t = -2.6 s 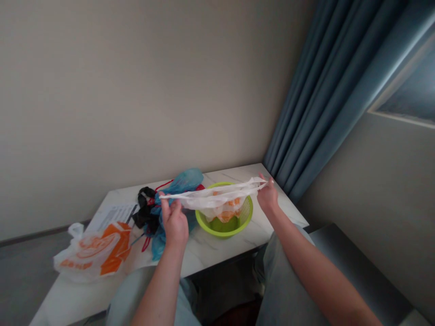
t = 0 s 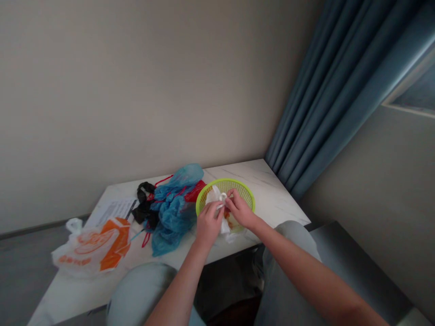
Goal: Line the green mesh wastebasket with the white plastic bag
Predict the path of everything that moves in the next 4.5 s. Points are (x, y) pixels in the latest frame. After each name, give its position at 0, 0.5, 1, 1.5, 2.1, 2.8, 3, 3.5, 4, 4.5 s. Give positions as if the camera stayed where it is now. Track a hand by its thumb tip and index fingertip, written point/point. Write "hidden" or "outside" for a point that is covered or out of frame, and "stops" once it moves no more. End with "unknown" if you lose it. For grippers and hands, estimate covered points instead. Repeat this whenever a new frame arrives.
white plastic bag with orange print: (226, 217) (226, 215) (222, 215) (224, 204) (226, 205) (225, 201) (226, 202) (228, 208) stops
left hand: (224, 209)/(225, 205) (220, 205)/(221, 202) (218, 205)/(221, 205) (201, 198)/(202, 195) (212, 201)/(209, 196) (225, 211)/(225, 213) (225, 211)/(224, 215) (225, 209)/(223, 203) (222, 208)/(228, 194) (225, 192)/(228, 189)
right hand: (225, 202)/(225, 200) (230, 203)/(222, 207) (222, 208)/(222, 207) (244, 190)/(244, 193) (240, 195)/(238, 194) (225, 211)/(228, 211) (225, 207)/(230, 209) (226, 206)/(227, 205) (229, 208)/(226, 206) (241, 192)/(240, 187)

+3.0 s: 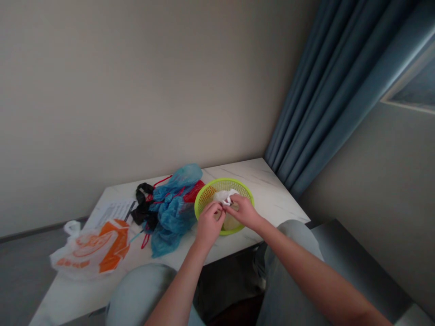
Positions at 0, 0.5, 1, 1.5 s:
left hand: (224, 210)/(223, 214) (224, 209)/(222, 202) (221, 208)/(227, 194) (224, 192)/(227, 189)
right hand: (224, 207)/(229, 209) (225, 205)/(226, 205) (228, 207)/(225, 205) (240, 191)/(239, 186)

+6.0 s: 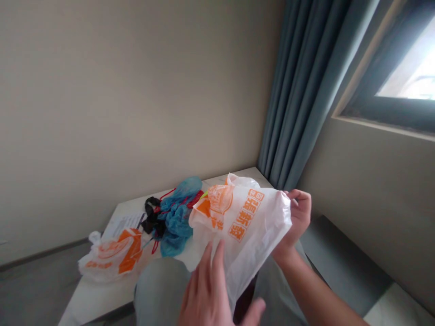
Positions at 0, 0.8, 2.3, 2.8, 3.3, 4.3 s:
white plastic bag with orange print: (243, 226) (221, 211) (222, 209) stops
left hand: (227, 279)/(221, 239) (197, 200)/(199, 202) (203, 191)/(205, 194) (206, 199)/(208, 201) (202, 197)/(202, 201) (212, 235)/(205, 216)
right hand: (277, 199)/(288, 202) (247, 198)/(244, 196) (229, 185)/(233, 191) unknown

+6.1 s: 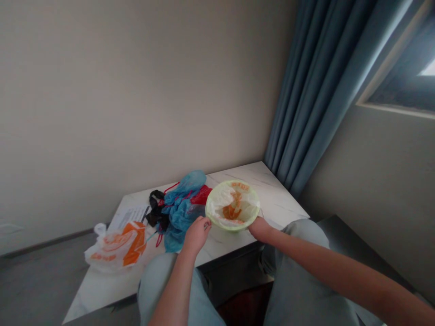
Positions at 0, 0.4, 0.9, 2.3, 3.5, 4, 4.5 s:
left hand: (210, 226)/(211, 228) (204, 218)/(206, 217) (205, 211)/(206, 215) (211, 212)/(206, 218) (208, 208)/(207, 212) (211, 211)/(209, 214) (214, 213)/(210, 216)

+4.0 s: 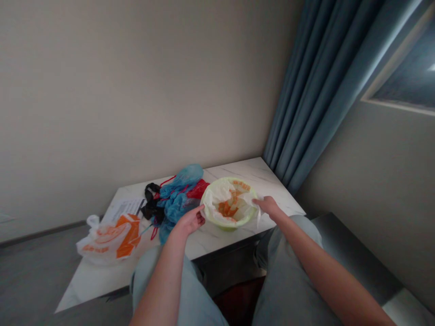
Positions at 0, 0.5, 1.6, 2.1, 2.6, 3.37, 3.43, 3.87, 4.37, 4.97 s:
white plastic bag with orange print: (230, 203) (231, 203) (228, 205) (228, 205) (226, 206) (223, 206) (223, 206) (225, 207) (226, 208) (227, 211)
left hand: (206, 206)/(205, 209) (210, 208)/(205, 211) (211, 214)/(209, 216) (210, 215)/(207, 218) (202, 208)/(198, 208) (203, 208)/(201, 208) (205, 208)/(203, 210) (207, 207)/(205, 215) (207, 209)/(208, 212) (208, 210)/(210, 213)
right hand: (253, 201)/(258, 204) (255, 198)/(259, 196) (249, 194)/(245, 195) (251, 195)/(248, 195) unknown

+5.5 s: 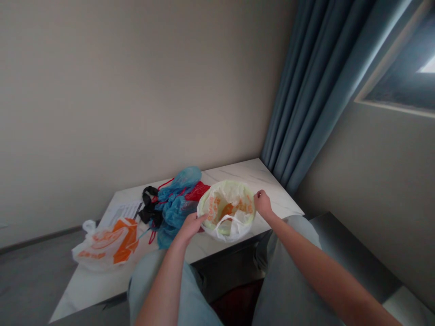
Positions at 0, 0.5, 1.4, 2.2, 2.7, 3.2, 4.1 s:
left hand: (211, 215)/(210, 216) (211, 216)/(211, 216) (195, 206)/(201, 210) (203, 213)/(201, 211) (203, 213)/(201, 213) (204, 212)/(202, 213) (201, 197)/(205, 198)

